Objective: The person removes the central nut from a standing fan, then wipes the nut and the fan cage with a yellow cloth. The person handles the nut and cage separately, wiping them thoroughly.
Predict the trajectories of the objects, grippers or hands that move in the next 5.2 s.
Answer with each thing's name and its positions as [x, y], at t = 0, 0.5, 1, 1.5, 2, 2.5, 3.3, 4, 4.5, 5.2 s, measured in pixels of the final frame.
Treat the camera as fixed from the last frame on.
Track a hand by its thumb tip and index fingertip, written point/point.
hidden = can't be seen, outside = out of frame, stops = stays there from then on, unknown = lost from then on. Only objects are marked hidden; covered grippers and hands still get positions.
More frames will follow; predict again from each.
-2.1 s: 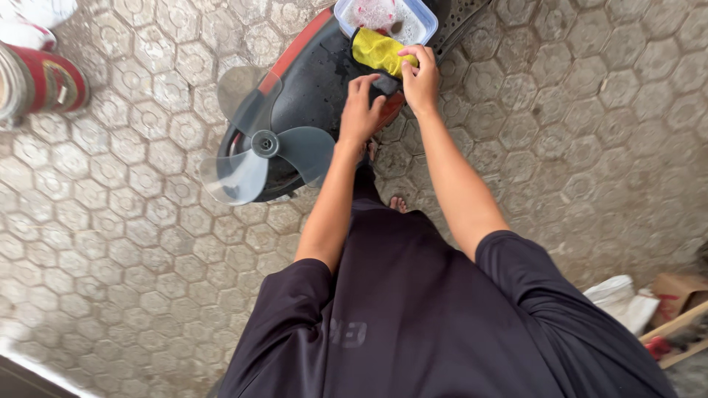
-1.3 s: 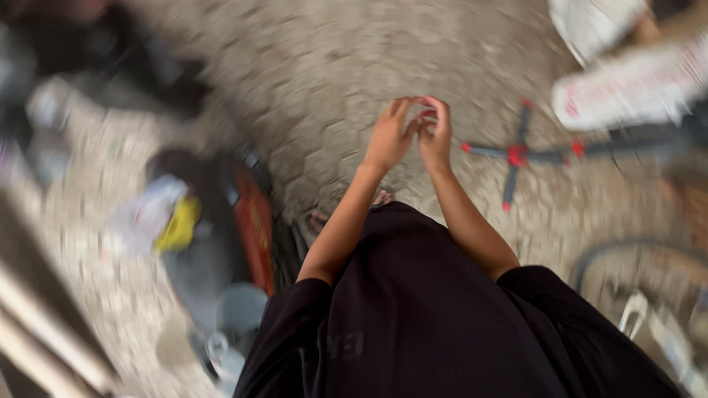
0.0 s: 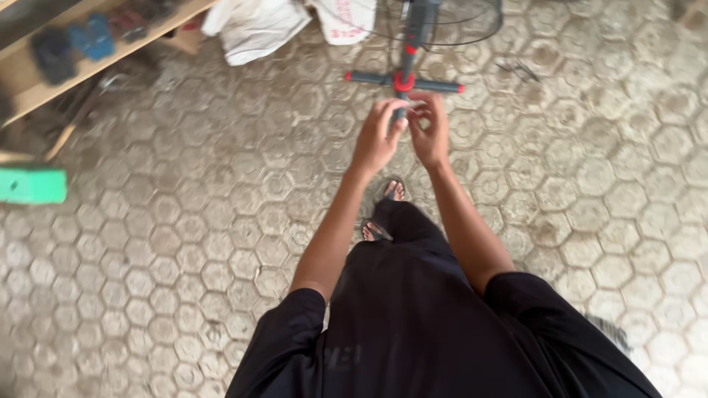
left hand: [404, 120]/[404, 103] [395, 13]/outside [400, 23]/outside [403, 11]/outside [408, 19]/outside [409, 18]/outside [409, 19]/outside [410, 19]/outside [414, 9]/outside [415, 13]/outside
right hand: [410, 113]/[411, 97] [397, 20]/outside [406, 1]/outside outside outside [395, 1]/outside [400, 1]/outside [408, 5]/outside [405, 10]/outside [410, 8]/outside

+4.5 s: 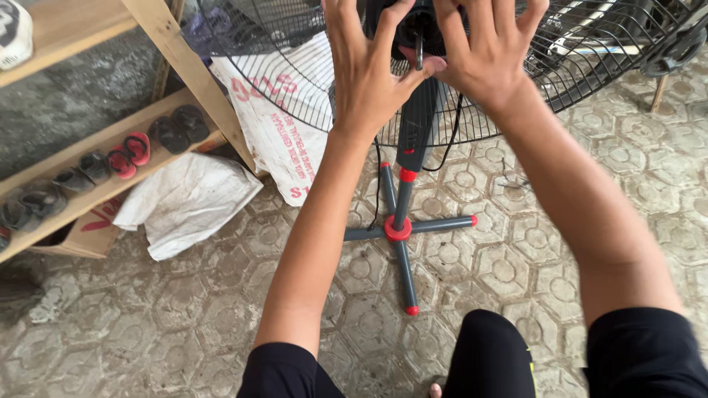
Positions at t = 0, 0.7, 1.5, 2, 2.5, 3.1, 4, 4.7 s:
left hand: [445, 58]/outside [449, 67]/[390, 12] [431, 51]/[400, 17] [421, 52]/[409, 5] [419, 57]/[400, 5] [415, 62]/[412, 5] [415, 51]/[406, 2] [409, 61]/[415, 9]
right hand: [429, 57]/outside [438, 52]/[437, 5] unknown

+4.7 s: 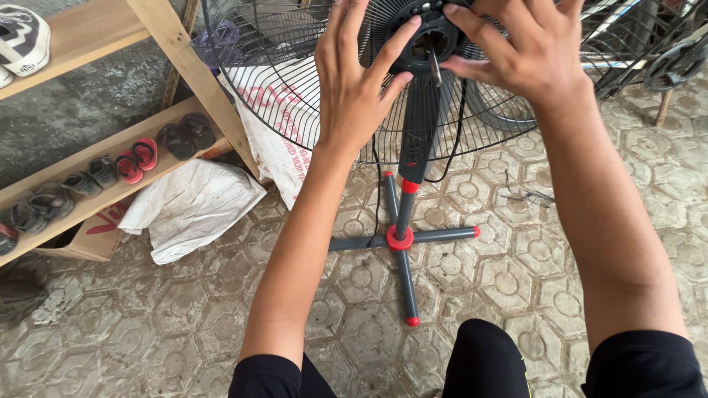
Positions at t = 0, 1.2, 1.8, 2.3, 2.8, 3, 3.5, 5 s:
left hand: [409, 75]/[413, 25] [408, 63]/[400, 58] [409, 60]/[409, 13] [407, 92]/[399, 59] [398, 70]/[406, 33] [393, 76]/[404, 41] [401, 90]/[398, 54] [385, 83]/[392, 53]
right hand: [466, 62]/[466, 20] [433, 74]/[452, 9] [439, 63]/[429, 14] [423, 70]/[461, 17] [436, 80]/[476, 10] [453, 74]/[485, 11] [449, 71]/[450, 15] [455, 67]/[477, 16]

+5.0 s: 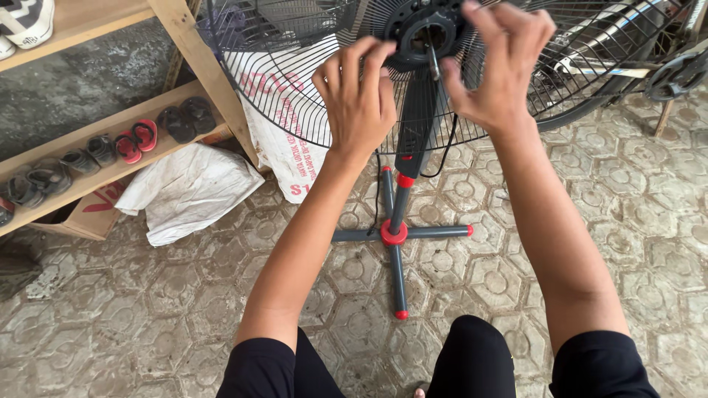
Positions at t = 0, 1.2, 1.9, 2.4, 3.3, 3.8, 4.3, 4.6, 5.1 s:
left hand: [382, 73]/[388, 44] [392, 80]/[393, 49] [384, 79]/[398, 34] [388, 78]/[390, 34] [380, 82]/[389, 68] [386, 73]/[399, 44] [389, 77]/[398, 41] [391, 76]/[395, 41] [388, 80]/[397, 48]
right hand: [450, 61]/[473, 12] [441, 63]/outside [424, 71]/[463, 11] [427, 69]/[460, 12] [481, 47]/outside [450, 64]/[473, 11] [443, 67]/[475, 8] [442, 77]/[465, 30] [475, 54]/[490, 27]

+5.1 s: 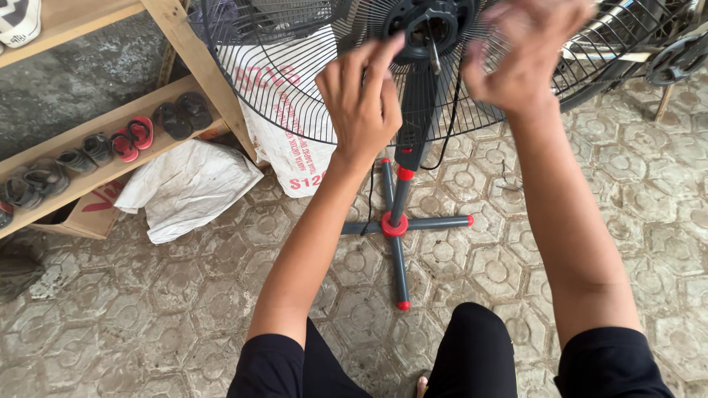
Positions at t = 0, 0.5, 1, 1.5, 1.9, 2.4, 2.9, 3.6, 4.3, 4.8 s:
black plastic ring nut: [429, 31] [425, 32] [425, 32] [427, 33] [429, 31] [428, 34] [424, 30] [440, 76] [434, 108] [451, 143]
left hand: [386, 73]/[394, 40] [384, 79]/[394, 51] [377, 78]/[390, 57] [392, 81]/[398, 31] [401, 68]/[409, 16] [407, 67]/[407, 17] [396, 84]/[399, 43] [389, 85]/[390, 50] [427, 102]/[413, 50] [416, 156]/[403, 63]
right hand: [474, 44]/[489, 16] [487, 40]/outside [499, 32]/outside [465, 54]/[469, 21] [443, 69]/[460, 16] [447, 65]/[453, 20] [472, 51]/[470, 23] [453, 68]/[455, 27] [432, 106]/[444, 106] [449, 141]/[457, 136]

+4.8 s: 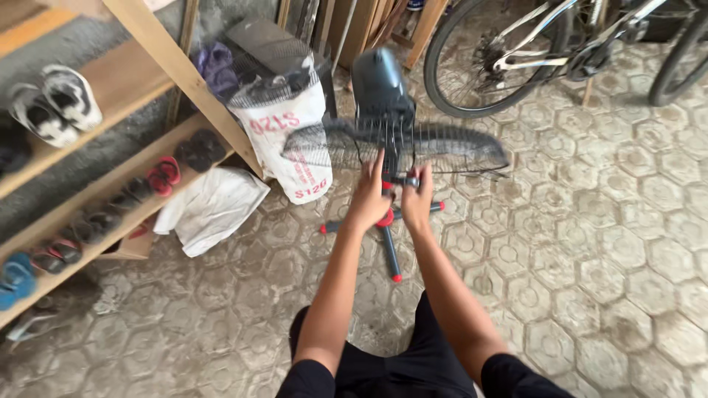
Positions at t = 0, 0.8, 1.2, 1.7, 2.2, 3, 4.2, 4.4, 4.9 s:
black plastic ring nut: [410, 181] [481, 249] outside hidden hidden hidden outside outside outside
left hand: [392, 189]/[380, 145] [462, 248]/[458, 229] outside/[677, 392] unknown
right hand: [410, 179]/[413, 178] [491, 272]/[508, 255] outside unknown

